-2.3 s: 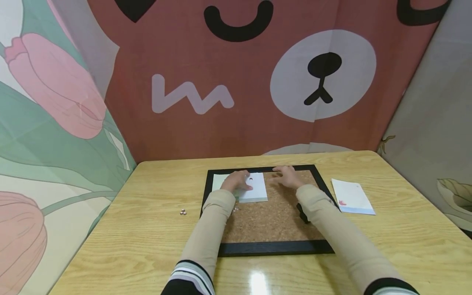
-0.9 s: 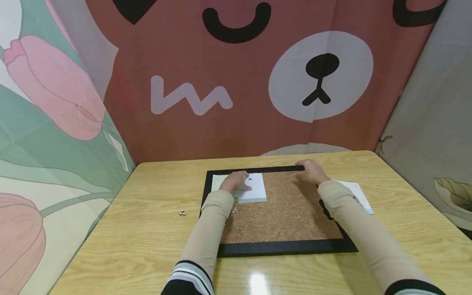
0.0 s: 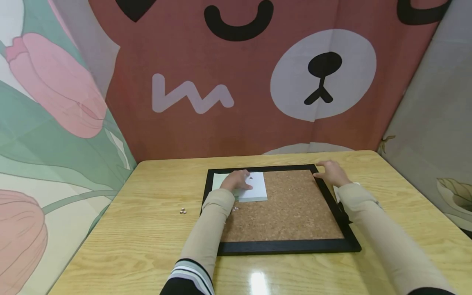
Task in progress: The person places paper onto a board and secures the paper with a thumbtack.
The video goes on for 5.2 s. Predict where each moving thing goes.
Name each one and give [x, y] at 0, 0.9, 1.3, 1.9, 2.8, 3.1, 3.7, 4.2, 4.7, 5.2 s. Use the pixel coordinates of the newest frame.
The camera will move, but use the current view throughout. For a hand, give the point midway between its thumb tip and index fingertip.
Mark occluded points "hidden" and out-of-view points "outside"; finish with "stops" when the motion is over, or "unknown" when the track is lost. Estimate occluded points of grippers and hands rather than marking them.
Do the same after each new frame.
right hand: [317, 169] [333, 174] [340, 181] [348, 192] [349, 194] [348, 194] [353, 190] [361, 179] [361, 184] [366, 177]

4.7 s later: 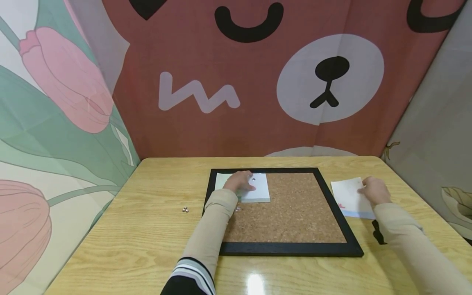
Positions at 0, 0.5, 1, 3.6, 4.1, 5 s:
white note paper with pink motif and blue border: [353, 198] [354, 193] [353, 192] [330, 185] [322, 185] [312, 186]
right hand: [365, 189] [370, 182] [369, 180] [344, 176] [335, 174] [324, 173]

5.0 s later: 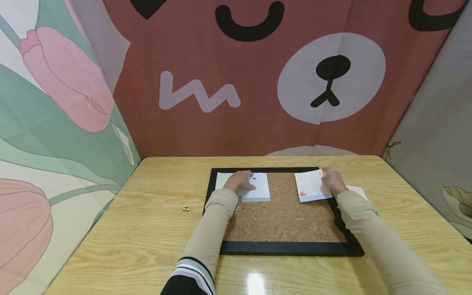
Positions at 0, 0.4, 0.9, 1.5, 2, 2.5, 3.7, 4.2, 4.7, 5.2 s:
white note paper with pink motif and blue border: [313, 185] [309, 185] [307, 186] [304, 185] [300, 185] [298, 185] [287, 185] [284, 186] stops
right hand: [325, 173] [321, 173] [319, 173] [313, 172] [313, 172] [310, 172] [300, 173] [297, 174] [292, 176] [283, 188]

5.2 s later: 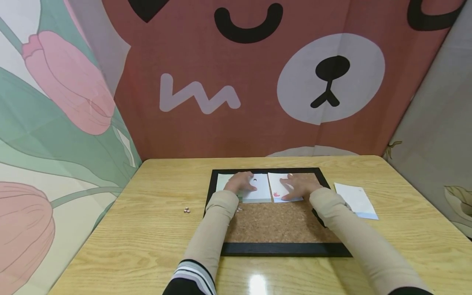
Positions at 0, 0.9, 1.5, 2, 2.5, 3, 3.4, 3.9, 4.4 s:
left hand: [257, 182] [257, 182] [257, 182] [257, 182] [257, 183] [253, 183] [253, 183] [247, 184] [242, 181]

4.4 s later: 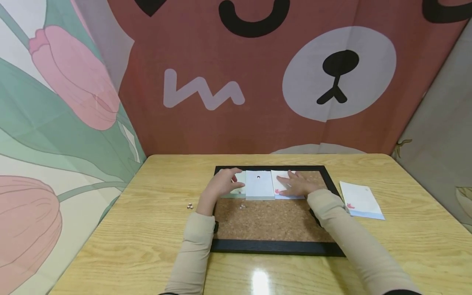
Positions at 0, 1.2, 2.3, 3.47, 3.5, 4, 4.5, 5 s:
small metal thumbtack: [190, 204] [190, 204] hidden hidden hidden [193, 194] [194, 196] [198, 194]
left hand: [246, 179] [207, 192] [194, 207] [191, 200] [191, 200] [191, 197] [193, 197] [198, 194]

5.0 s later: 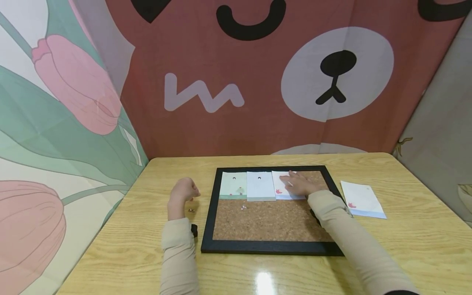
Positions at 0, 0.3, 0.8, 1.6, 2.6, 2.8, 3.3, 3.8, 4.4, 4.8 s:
small metal thumbtack: [199, 195] [206, 193] [212, 191] [229, 184] [260, 178] [263, 177] [268, 177] [272, 172] [275, 168] [281, 168]
left hand: [199, 196] [206, 194] [212, 191] [230, 185] [260, 180] [264, 180] [267, 179] [272, 175] [274, 168] [282, 169]

